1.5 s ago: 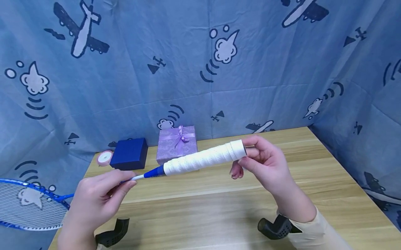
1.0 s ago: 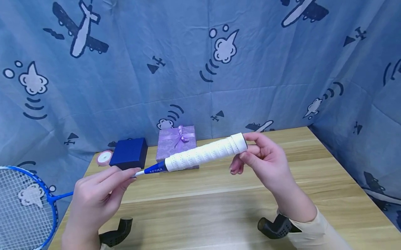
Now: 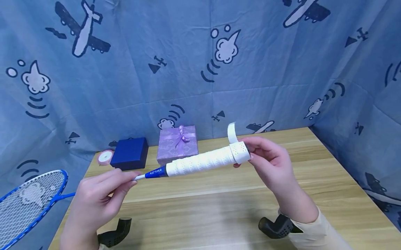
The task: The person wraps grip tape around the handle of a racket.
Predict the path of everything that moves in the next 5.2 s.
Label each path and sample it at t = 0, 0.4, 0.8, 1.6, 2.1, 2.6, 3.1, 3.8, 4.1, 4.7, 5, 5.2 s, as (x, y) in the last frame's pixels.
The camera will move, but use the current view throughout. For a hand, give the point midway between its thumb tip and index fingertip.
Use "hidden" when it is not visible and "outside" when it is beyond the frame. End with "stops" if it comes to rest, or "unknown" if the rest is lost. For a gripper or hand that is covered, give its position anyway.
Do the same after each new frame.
blue badminton racket: (154, 174) (159, 176) (164, 180) (170, 182) (171, 183) (166, 177) (166, 177) (158, 169) (158, 169) (156, 165) stops
white grip tape: (209, 160) (213, 164) (218, 171) (223, 173) (224, 175) (215, 166) (217, 166) (208, 155) (207, 155) (205, 150) stops
left hand: (144, 180) (148, 182) (153, 186) (159, 187) (160, 189) (155, 185) (153, 183) (147, 175) (147, 174) (144, 170) stops
right hand: (251, 149) (247, 146) (245, 151) (244, 148) (242, 150) (244, 147) (245, 145) (240, 144) (236, 147) (235, 154) stops

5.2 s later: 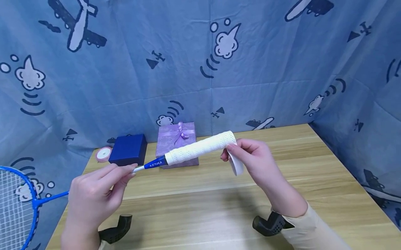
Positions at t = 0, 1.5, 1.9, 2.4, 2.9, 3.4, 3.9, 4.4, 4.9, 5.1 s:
blue badminton racket: (153, 164) (149, 167) (150, 169) (149, 173) (147, 170) (146, 170) (146, 169) (142, 169) (140, 167) (139, 167)
white grip tape: (203, 148) (200, 152) (201, 153) (201, 158) (198, 158) (198, 156) (197, 153) (194, 152) (189, 149) (188, 149)
left hand: (141, 169) (141, 173) (141, 177) (141, 182) (140, 177) (140, 178) (140, 178) (136, 178) (132, 177) (131, 175)

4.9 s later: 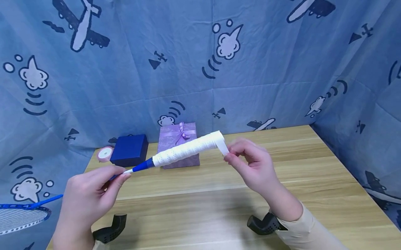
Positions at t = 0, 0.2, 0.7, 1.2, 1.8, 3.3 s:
blue badminton racket: (142, 166) (141, 166) (138, 167) (146, 170) (147, 173) (151, 175)
white grip tape: (191, 149) (190, 149) (188, 148) (195, 153) (196, 157) (199, 162)
left hand: (134, 176) (133, 175) (132, 176) (139, 179) (140, 185) (148, 182)
right hand: (233, 157) (234, 158) (234, 157) (234, 151) (231, 149) (230, 154)

